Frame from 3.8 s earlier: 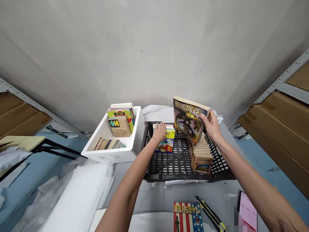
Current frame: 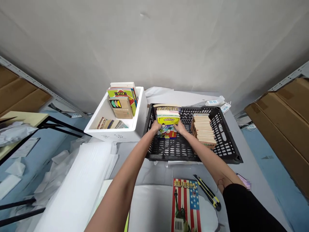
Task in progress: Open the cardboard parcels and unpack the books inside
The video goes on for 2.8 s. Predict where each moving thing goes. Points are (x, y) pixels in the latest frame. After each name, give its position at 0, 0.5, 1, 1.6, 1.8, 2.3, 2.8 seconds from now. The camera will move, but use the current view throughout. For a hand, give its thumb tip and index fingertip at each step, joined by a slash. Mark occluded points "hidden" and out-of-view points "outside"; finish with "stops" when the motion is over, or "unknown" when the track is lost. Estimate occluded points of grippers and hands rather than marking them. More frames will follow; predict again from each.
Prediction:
bunch of books with yellow cartoon cover: (168, 125) (166, 117) stops
American flag cover book: (186, 206) (188, 212) (186, 222) (181, 136) (169, 129) (169, 129) (167, 131)
right hand: (174, 124)/(174, 119) (195, 192)/(192, 186) unknown

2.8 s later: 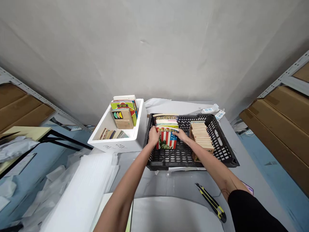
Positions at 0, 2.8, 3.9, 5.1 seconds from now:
white and green picture book: (116, 214) (116, 214) (116, 214) outside
black plastic crate: (189, 142) (189, 142) (189, 136) (181, 141)
right hand: (171, 132)/(171, 130) (184, 135)/(181, 130) (202, 150)/(198, 149) unknown

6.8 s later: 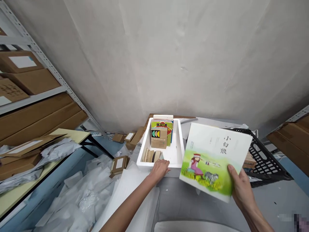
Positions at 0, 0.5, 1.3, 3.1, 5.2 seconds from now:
white and green picture book: (215, 161) (168, 122) (166, 112) (161, 125) (162, 127)
left hand: (169, 170)/(168, 167) (162, 124)/(163, 124) (159, 136)/(161, 133) (155, 130)/(152, 122) (160, 147)/(157, 141)
right hand: (228, 164)/(226, 157) (179, 124)/(178, 122) (174, 109)/(175, 106) (168, 132)/(169, 131) (159, 148)/(163, 142)

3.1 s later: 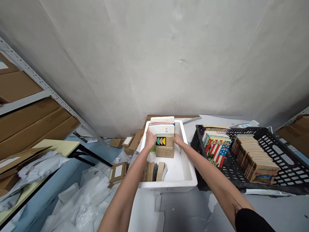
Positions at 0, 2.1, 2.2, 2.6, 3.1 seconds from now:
brown book with coloured arrows: (165, 146) (157, 149) stops
white foam box: (166, 158) (166, 158) (162, 160) (163, 160) (167, 149)
left hand: (155, 135)/(150, 127) (162, 157)/(158, 149) (164, 173)/(163, 161) (163, 184)/(162, 179) (161, 165)/(164, 159)
right hand: (170, 136)/(172, 136) (161, 158)/(165, 149) unknown

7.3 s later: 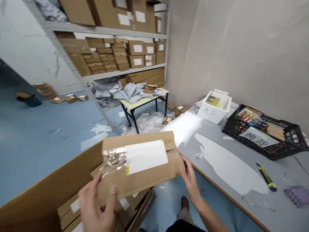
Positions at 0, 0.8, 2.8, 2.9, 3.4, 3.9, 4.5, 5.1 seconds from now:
oblong cardboard parcel with white label: (140, 164) (213, 140) stops
oblong cardboard parcel with white label: hidden (127, 199) outside outside (219, 157) (231, 155) stops
right hand: (179, 167)/(178, 157) (235, 137)/(234, 137) (104, 229)/(107, 218) (115, 211)/(118, 199) (244, 150)/(243, 145) (248, 151)/(250, 150) (190, 160)/(184, 155) (133, 188)/(137, 184)

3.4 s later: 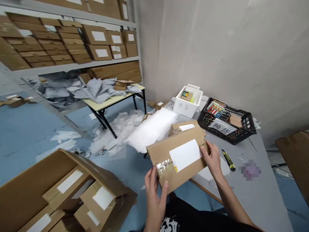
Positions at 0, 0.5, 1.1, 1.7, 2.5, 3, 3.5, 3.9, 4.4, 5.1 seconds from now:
oblong cardboard parcel with white label: (180, 157) (200, 148) stops
wide cardboard parcel with white label: (100, 201) (100, 201) (100, 201) (103, 201) (92, 214) (24, 228) (180, 158) (257, 163) (254, 178) (241, 173)
left hand: (163, 181)/(155, 166) (196, 154)/(187, 148) (133, 186)/(126, 184) (84, 226)/(83, 226) (82, 226)/(81, 230) outside (167, 174)/(153, 151) (249, 164)/(232, 144) (258, 181)/(249, 161) (197, 128)/(194, 124)
right hand: (201, 146)/(203, 140) (213, 142)/(215, 141) (153, 165)/(148, 159) (101, 202)/(107, 197) (94, 205)/(105, 200) (41, 224)/(60, 196) (196, 179)/(207, 159) (268, 182)/(281, 178) (267, 198)/(273, 203) (229, 165)/(229, 164)

